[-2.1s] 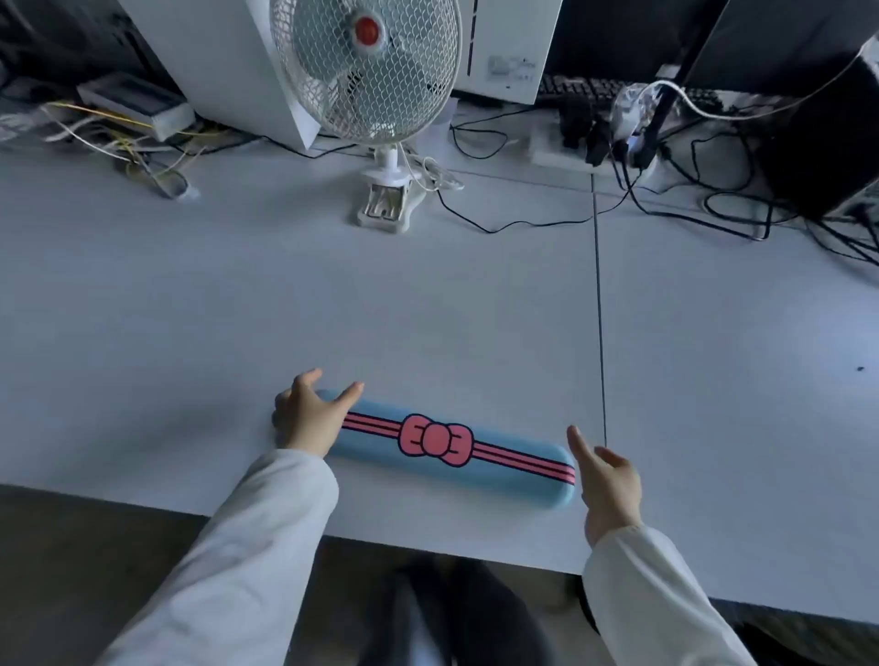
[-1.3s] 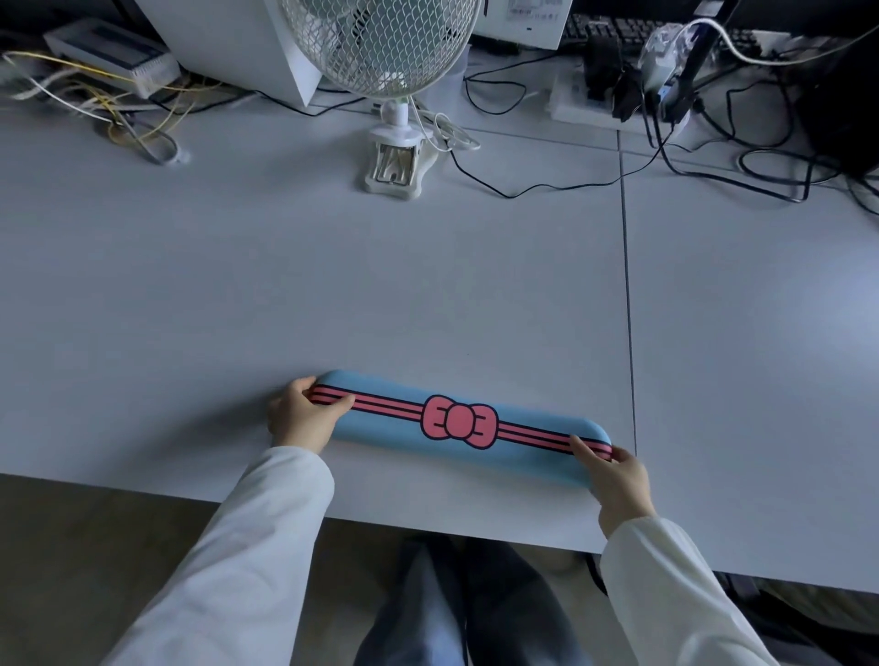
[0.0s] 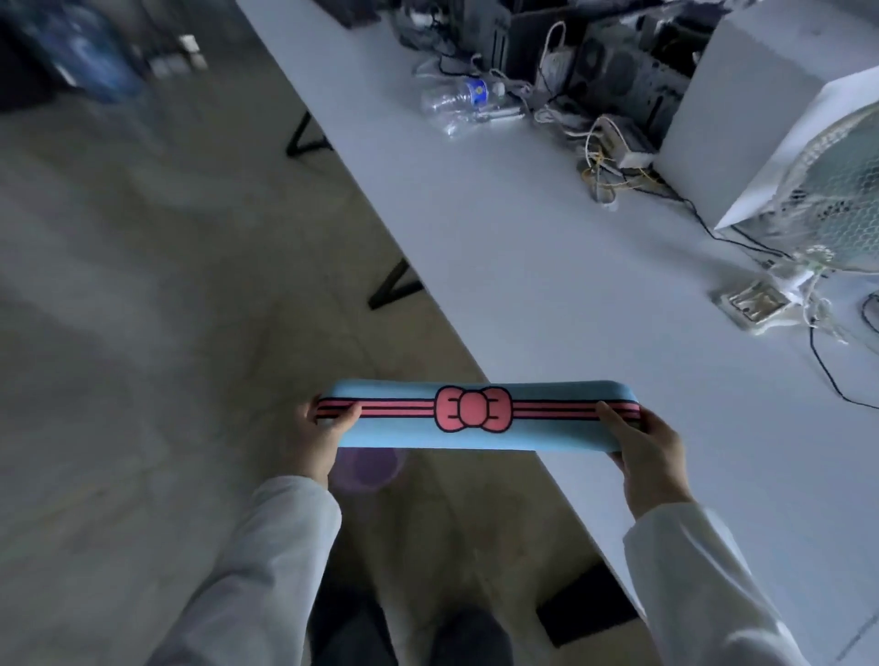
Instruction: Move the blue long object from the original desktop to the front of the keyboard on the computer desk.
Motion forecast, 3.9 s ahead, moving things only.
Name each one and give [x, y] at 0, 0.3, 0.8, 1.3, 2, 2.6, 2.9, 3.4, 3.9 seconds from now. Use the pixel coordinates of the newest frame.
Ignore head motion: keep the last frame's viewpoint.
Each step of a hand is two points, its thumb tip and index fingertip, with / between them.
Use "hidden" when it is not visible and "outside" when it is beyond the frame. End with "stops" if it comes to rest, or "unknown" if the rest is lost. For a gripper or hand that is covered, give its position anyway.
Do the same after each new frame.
blue wrist rest with pink bow: [474, 413] [309, 389] [115, 346] [67, 236] [41, 114] [58, 57] [97, 20] outside outside
left hand: [366, 402]/[347, 397] [195, 398]/[189, 396] outside/[5, 380] outside outside outside [39, 18]/[34, 22] outside outside
right hand: [596, 406]/[603, 404] [427, 361]/[433, 361] [223, 298]/[236, 296] [156, 195]/[183, 199] [113, 85]/[138, 92] [120, 39]/[128, 45] [151, 4]/[163, 14] outside outside

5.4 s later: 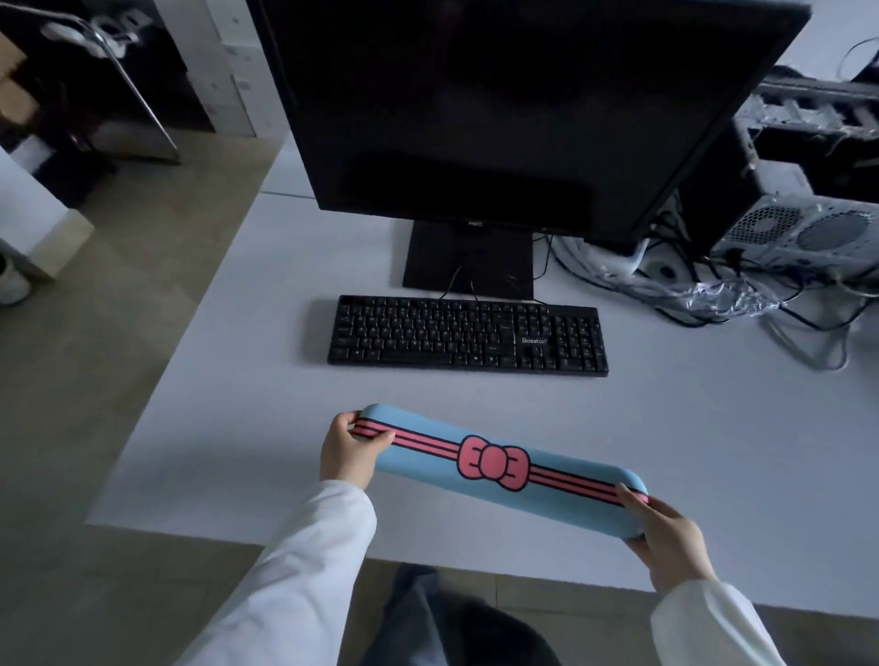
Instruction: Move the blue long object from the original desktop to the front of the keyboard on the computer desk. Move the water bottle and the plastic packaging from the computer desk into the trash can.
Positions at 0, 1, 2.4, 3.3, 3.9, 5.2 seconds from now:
blue wrist rest with pink bow: [494, 466] [479, 461] [473, 427] stops
left hand: [393, 431]/[364, 416] [378, 397]/[362, 386] [369, 409]/[349, 409] [443, 397]/[416, 380] [430, 406]/[420, 379] [449, 422]/[462, 411]
right hand: [618, 487]/[621, 487] [616, 506]/[631, 518] [576, 420]/[586, 423] [516, 399]/[552, 371] [506, 407]/[510, 379] [704, 521]/[715, 497]

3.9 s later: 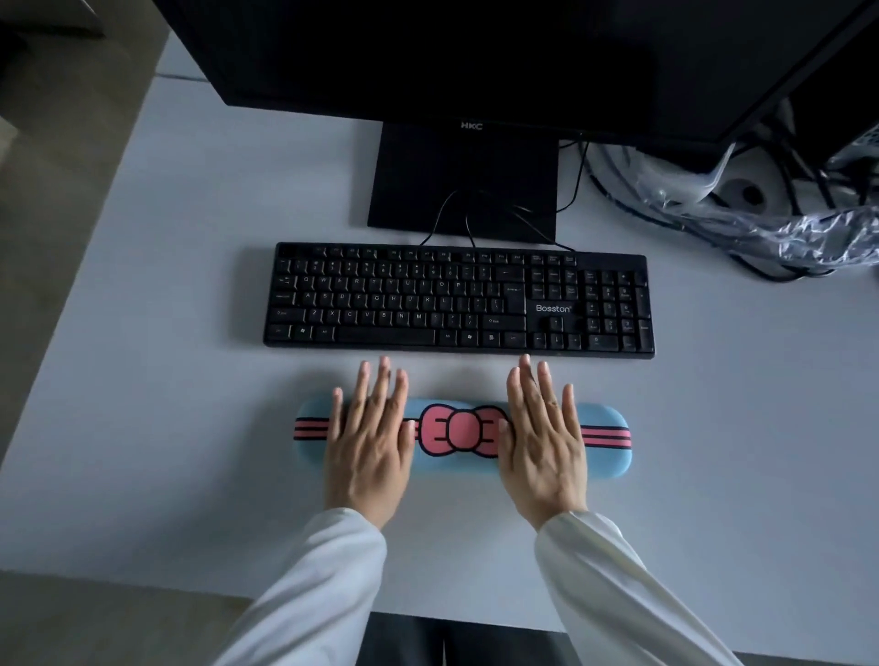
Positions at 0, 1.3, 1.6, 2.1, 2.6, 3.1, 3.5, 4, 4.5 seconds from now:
left hand: [405, 412]/[393, 368] [428, 451]/[446, 430] [656, 542]/[674, 518] outside outside outside outside outside outside
right hand: [511, 410]/[517, 366] [784, 595]/[803, 559] outside outside outside outside outside outside outside

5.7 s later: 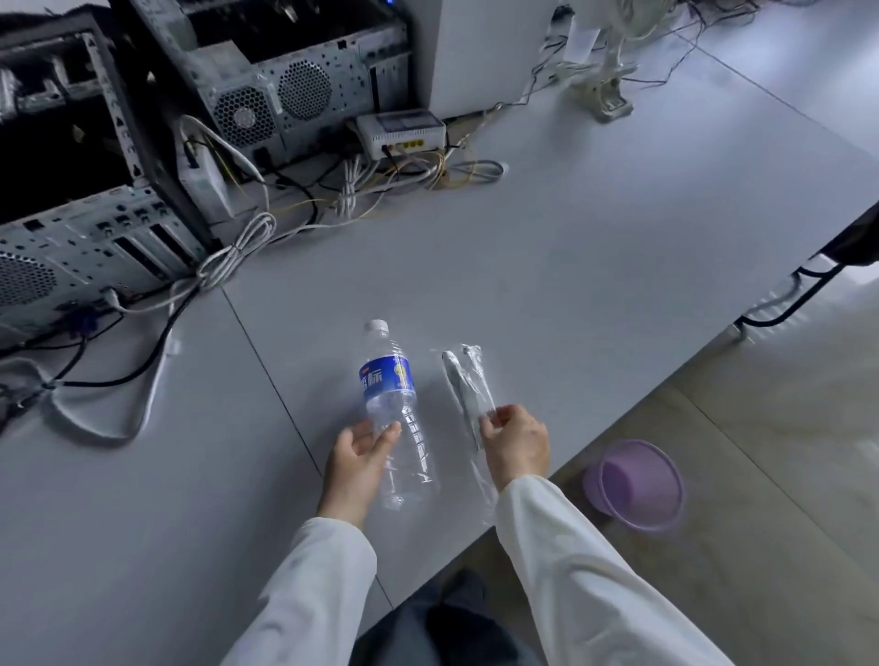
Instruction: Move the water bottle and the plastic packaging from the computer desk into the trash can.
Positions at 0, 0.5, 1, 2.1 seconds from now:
clear water bottle with blue label: [396, 415] [554, 390] [761, 454] [631, 492]
clear plastic packaging: [477, 419] [636, 444] [856, 530] [665, 522]
left hand: [403, 423]/[378, 418] [562, 397]/[532, 386] [786, 461]/[742, 443] [642, 481]/[624, 487]
right hand: [487, 411]/[492, 414] [647, 428]/[643, 427] [870, 514]/[868, 517] [674, 505]/[669, 512]

